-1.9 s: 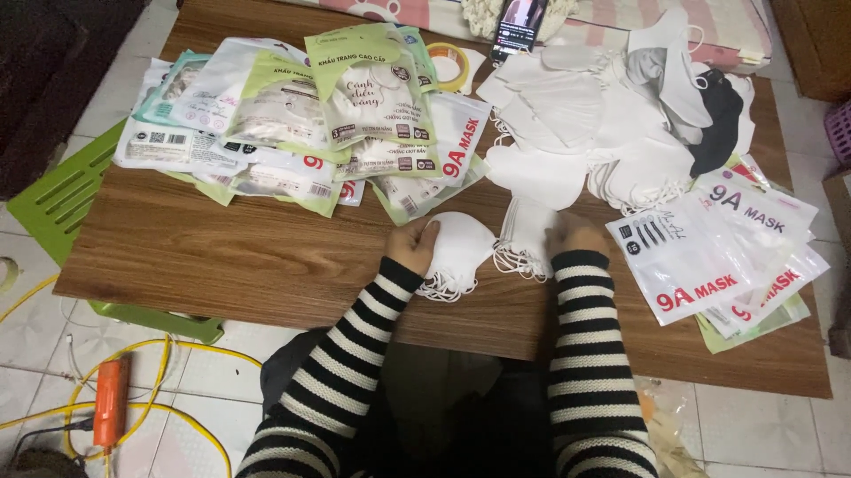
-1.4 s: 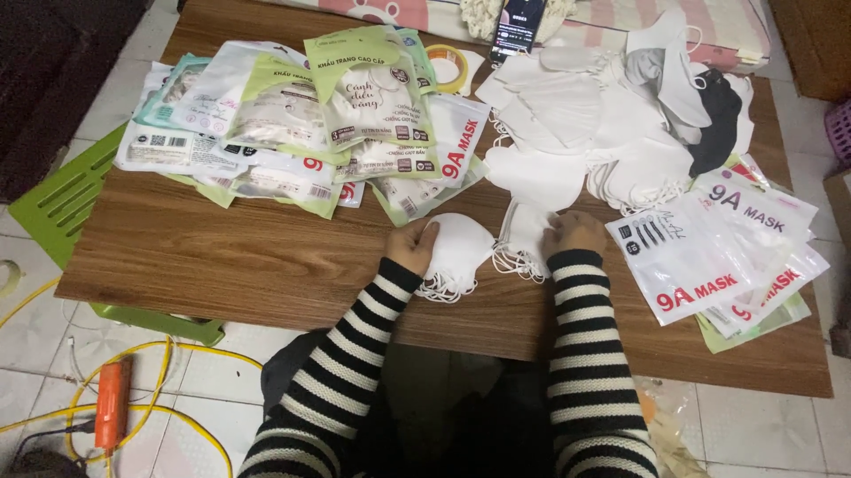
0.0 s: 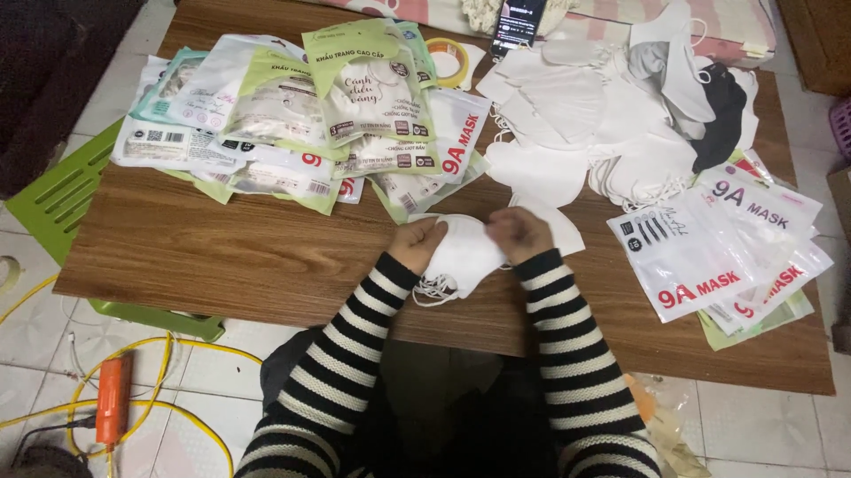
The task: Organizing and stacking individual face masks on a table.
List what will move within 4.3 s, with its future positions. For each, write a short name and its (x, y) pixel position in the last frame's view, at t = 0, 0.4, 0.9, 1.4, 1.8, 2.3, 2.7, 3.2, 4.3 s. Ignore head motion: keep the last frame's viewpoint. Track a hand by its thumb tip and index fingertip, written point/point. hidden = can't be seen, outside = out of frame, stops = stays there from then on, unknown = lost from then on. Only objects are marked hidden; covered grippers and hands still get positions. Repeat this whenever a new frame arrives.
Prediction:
white face mask: (558, 228) (558, 228) (531, 228) (534, 211) (474, 256) hidden hidden hidden hidden
white face mask: hidden hidden hidden hidden (534, 229) (534, 229) (530, 229) (534, 221) (471, 253)
left hand: (445, 224)/(450, 230) (434, 220)/(444, 227) (434, 217)/(443, 219) (431, 214)/(439, 216) (442, 222)/(448, 226) (440, 219)/(439, 222) (435, 212)/(440, 216) (427, 209)/(433, 217) (436, 213)/(446, 220)
right hand: (484, 228)/(491, 216) (542, 232)/(561, 214) (557, 222)/(562, 216) (571, 203)/(577, 202) (484, 238)/(492, 227) (523, 215)/(528, 210) (550, 228)/(560, 215) (567, 206)/(570, 205) (496, 229)/(497, 217)

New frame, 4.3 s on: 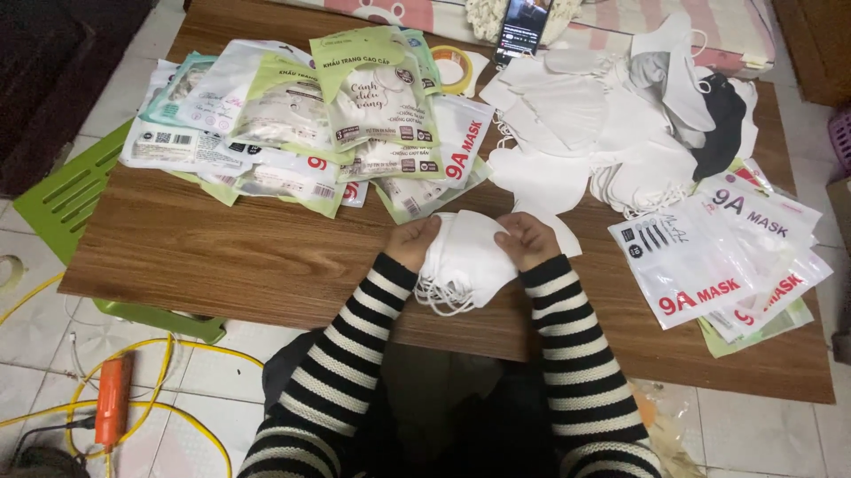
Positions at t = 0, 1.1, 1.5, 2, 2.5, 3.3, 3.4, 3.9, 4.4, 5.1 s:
white mask with cut-out ear loops: hidden hidden hidden hidden hidden (540, 229) (540, 229) (522, 228) (468, 250) (414, 210)
white face mask: (560, 232) (560, 232) (560, 232) (535, 234) (505, 246) hidden hidden hidden hidden hidden
left hand: (440, 217)/(449, 225) (461, 229)/(459, 226) (450, 222)/(451, 221) (446, 222)/(448, 219) (441, 220)/(446, 216) (442, 224)/(435, 192) (439, 225)/(439, 193) (447, 223)/(447, 217) (441, 225)/(442, 223) (374, 194)/(384, 187)
right hand: (498, 234)/(499, 222) (482, 238)/(485, 234) (541, 237)/(561, 218) (556, 229)/(561, 223) (519, 229)/(529, 218) (541, 237)/(563, 216) (542, 237)/(564, 215) (544, 214)/(551, 210) (489, 224)/(493, 223) (461, 257)/(481, 233)

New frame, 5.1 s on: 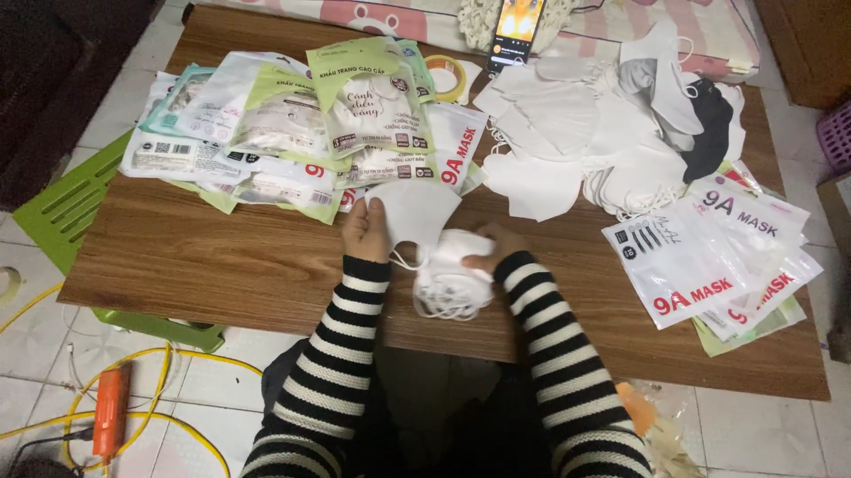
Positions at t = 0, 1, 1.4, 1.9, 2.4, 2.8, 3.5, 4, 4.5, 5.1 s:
stack of white face masks: (453, 272) (551, 237) (562, 233) stops
white mask with cut-out ear loops: (412, 215) (454, 249) (452, 249) (451, 248) (446, 248) (452, 255) (457, 287) (417, 349) (417, 355) (438, 302)
white face mask: hidden hidden (554, 223) (556, 226) (500, 246) (468, 254) hidden hidden hidden hidden
left hand: (373, 200)/(382, 192) (430, 221)/(435, 220) (431, 221)/(435, 221) (430, 222)/(436, 221) (431, 219)/(438, 220) (438, 225)/(443, 225) (438, 256)/(438, 257) (395, 314)/(406, 322) (399, 321)/(411, 327) (419, 277)/(423, 277)
right hand: (459, 261)/(478, 237) (573, 231)/(587, 219) (585, 226)/(592, 223) (591, 218)/(591, 216) (527, 221)/(534, 217) (498, 227)/(500, 223) (555, 196)/(550, 164) (558, 154)/(563, 106) (561, 152)/(563, 104) (547, 270)/(558, 252)

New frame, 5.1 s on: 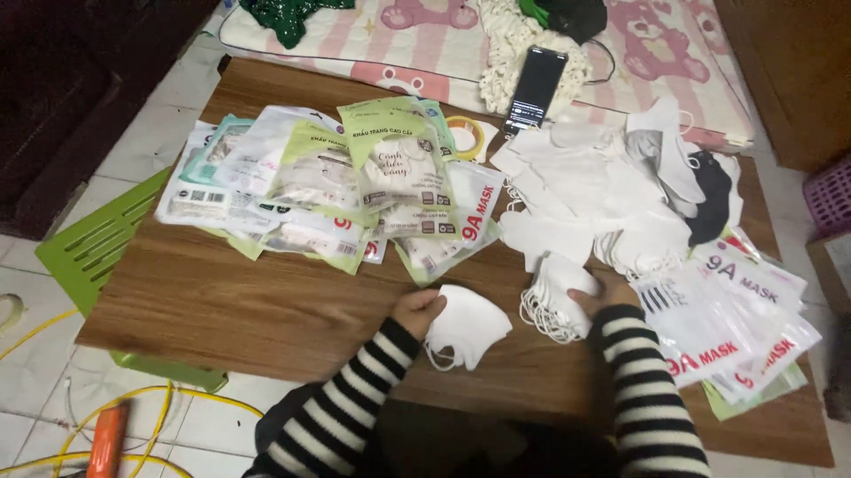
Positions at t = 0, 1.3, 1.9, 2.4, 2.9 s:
white mask with cut-out ear loops: (465, 323) (457, 285) (468, 283) stops
white face mask: (565, 287) (474, 284) hidden hidden hidden
left hand: (448, 297)/(451, 296) (453, 255)/(457, 256) stops
right hand: (576, 293)/(588, 275) (486, 264)/(494, 257) (566, 253)/(584, 233) (582, 250)/(597, 247) (596, 236)/(602, 232)

